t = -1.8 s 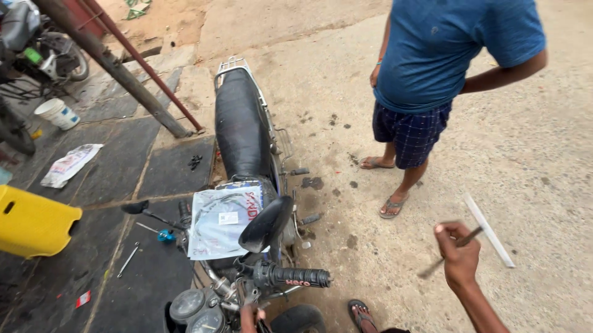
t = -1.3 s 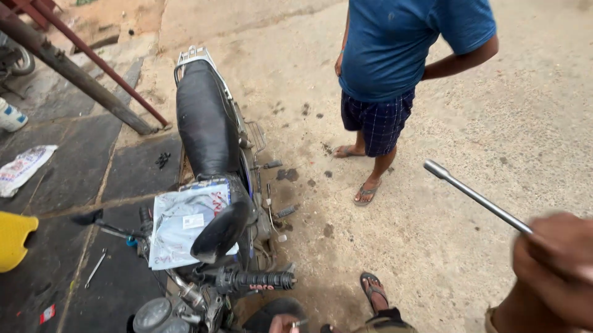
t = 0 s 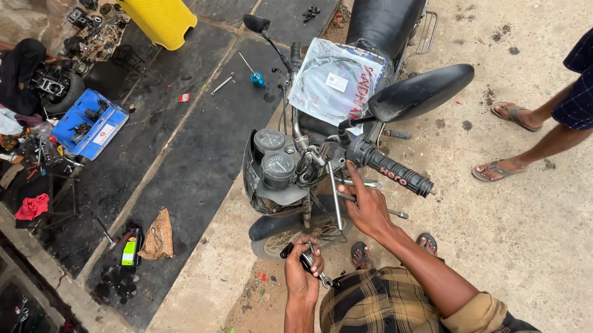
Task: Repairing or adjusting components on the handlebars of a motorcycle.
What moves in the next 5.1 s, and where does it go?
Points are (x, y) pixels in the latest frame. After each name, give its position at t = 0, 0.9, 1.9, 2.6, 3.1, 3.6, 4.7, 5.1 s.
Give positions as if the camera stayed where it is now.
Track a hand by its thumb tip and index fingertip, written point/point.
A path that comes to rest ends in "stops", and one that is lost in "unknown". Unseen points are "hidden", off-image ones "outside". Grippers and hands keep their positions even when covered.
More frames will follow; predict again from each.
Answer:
T-handle socket wrench: (354, 201) (356, 190) (389, 228) (385, 226) (382, 231) (400, 218) (405, 227) (407, 228)
black handlebar lever: (306, 260) (299, 267) (353, 252) (344, 255) (342, 246) (349, 236) (360, 233) (356, 230)
small steel spanner: (318, 271) (310, 277) (360, 252) (354, 259) hidden hidden (372, 222) (371, 224)
left hand: (305, 245)/(312, 241) (299, 249)/(305, 246) (348, 219)/(362, 221) (353, 239)/(358, 222) (347, 250)/(355, 225) (366, 226)/(367, 223) (330, 208)/(344, 218) (319, 199)/(336, 208)
right hand: (345, 196)/(350, 160) (341, 181)/(345, 173) (367, 231)/(366, 224) (367, 231)/(363, 225) (371, 237)/(359, 223) (386, 224)/(376, 216) (381, 235)/(378, 221) (383, 238)/(378, 233)

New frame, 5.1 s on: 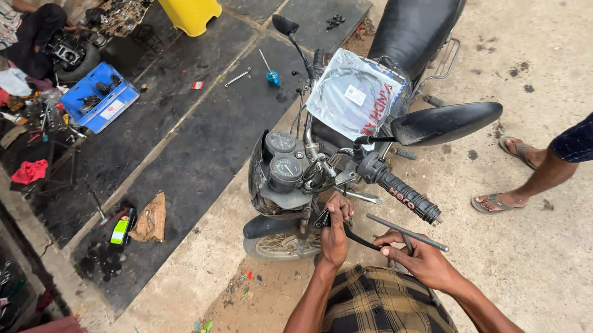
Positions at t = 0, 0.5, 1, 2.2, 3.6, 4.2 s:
T-handle socket wrench: (408, 244) (422, 257) (426, 259) (362, 164) (358, 180) (348, 174)
black handlebar lever: (357, 239) (377, 220) (381, 209) (362, 195) (366, 204) (368, 208)
small steel spanner: (373, 236) (371, 238) (376, 228) (357, 212) (357, 215) (360, 221)
left hand: (326, 203)/(341, 214) (362, 203)/(364, 209) (360, 192)/(371, 199) (351, 179)/(361, 181) (350, 187)/(358, 194) (348, 186)/(359, 187)
right hand: (382, 250)/(377, 244) (398, 245)/(404, 234) (401, 238)/(411, 233) (373, 164)/(351, 155) (369, 177)/(345, 166) (353, 178)/(348, 164)

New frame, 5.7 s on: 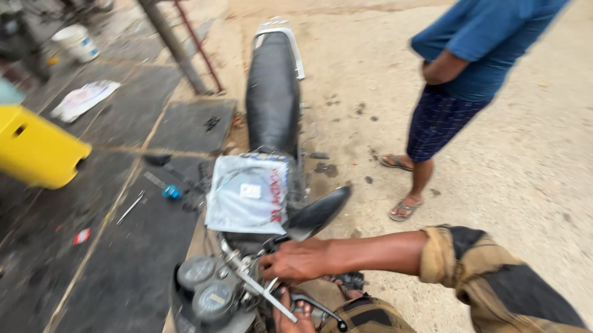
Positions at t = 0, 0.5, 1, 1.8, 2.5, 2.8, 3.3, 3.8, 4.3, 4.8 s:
T-handle socket wrench: (272, 284) (264, 280) (265, 277) (267, 278) outside (218, 250) (216, 240) (214, 229) (211, 231) (196, 230)
black handlebar lever: (313, 302) hidden hidden (304, 295) (268, 288) (296, 294) stops
small steel spanner: (317, 314) hidden hidden hidden hidden (296, 319) outside hidden hidden hidden
right hand: (280, 278)/(267, 274) (268, 279)/(264, 272) (273, 277)/(267, 267) (277, 276)/(261, 270) outside/(240, 332) (207, 241)/(206, 246) (200, 228)/(204, 235) (205, 242)/(213, 233) (222, 224)/(205, 210) (204, 199)/(187, 226)

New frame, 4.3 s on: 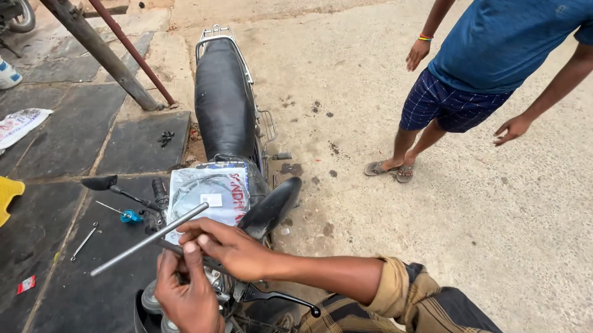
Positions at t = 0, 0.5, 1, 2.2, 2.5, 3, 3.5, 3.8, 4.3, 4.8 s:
T-handle socket wrench: (185, 253) (170, 253) (158, 256) (154, 281) (153, 279) (156, 272) (146, 264) (171, 282) (158, 278) (202, 264)
small steel spanner: hidden hidden hidden hidden hidden hidden hidden (376, 242) (330, 284) (290, 320)
left hand: (192, 244)/(192, 241) (174, 234)/(188, 239) (157, 241)/(173, 244) (161, 266)/(162, 250) (159, 263)/(156, 246) (161, 259)/(157, 245) (87, 262)/(124, 241) (155, 251)/(173, 232) (135, 251)/(152, 229) (184, 229)/(183, 214)
right hand: (196, 243)/(177, 231) (175, 219)/(159, 250) (169, 234)/(152, 262) (171, 268)/(164, 258) (185, 272)/(171, 260) (197, 274)/(185, 259) (300, 283)/(286, 278) (345, 214)/(341, 212) (285, 272)/(276, 268) (264, 292)/(259, 296)

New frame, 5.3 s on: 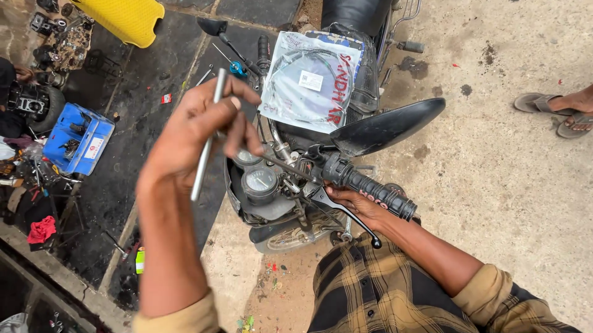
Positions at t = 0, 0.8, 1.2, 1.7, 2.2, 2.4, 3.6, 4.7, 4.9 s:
T-handle socket wrench: (259, 155) (264, 158) (276, 143) (291, 144) (279, 153) (280, 150) (292, 158) (271, 174) (273, 170)
left hand: (213, 87)/(238, 81) (209, 70)/(216, 48) (299, 117)/(301, 93) (293, 125)/(301, 100) (256, 120)/(278, 96) (270, 134)/(282, 107) (267, 124)/(272, 111) (265, 140)/(272, 126) (268, 137)/(275, 125)
right hand: (333, 192)/(327, 189) (333, 192)/(340, 197) (333, 192)/(331, 190) (334, 193)/(334, 192) (334, 193)/(332, 191) (331, 194)/(335, 193) (332, 187)/(322, 192) (332, 185)/(331, 194) (334, 186)/(330, 194)

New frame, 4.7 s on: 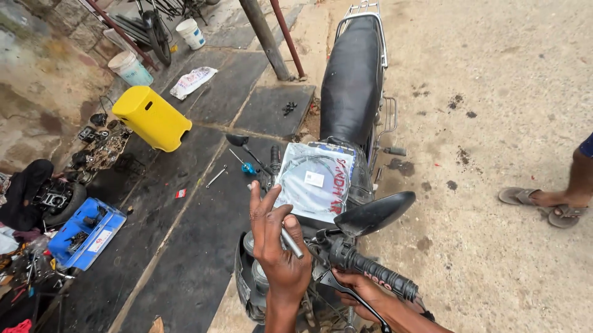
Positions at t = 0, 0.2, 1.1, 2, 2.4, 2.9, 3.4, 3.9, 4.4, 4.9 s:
T-handle socket wrench: (291, 240) (293, 238) (294, 238) (282, 229) (297, 226) (284, 228) (292, 239) (292, 249) (292, 250) (296, 259)
left hand: (289, 214)/(293, 206) (291, 212)/(294, 205) (294, 214)/(299, 209) (256, 182)/(271, 178) (293, 203)/(310, 185) (247, 216)/(259, 204) (284, 234)/(285, 223) (295, 236)/(288, 231) (296, 224)/(276, 218) (313, 236)/(298, 240)
right hand: (336, 269)/(336, 278) (338, 269)/(335, 278) (338, 274)/(337, 272) (340, 272)/(342, 282) (342, 280)/(342, 279) (342, 274)/(344, 284) (372, 282)/(368, 294) (342, 282)/(339, 288) (345, 283)/(335, 279) (346, 285)/(336, 281)

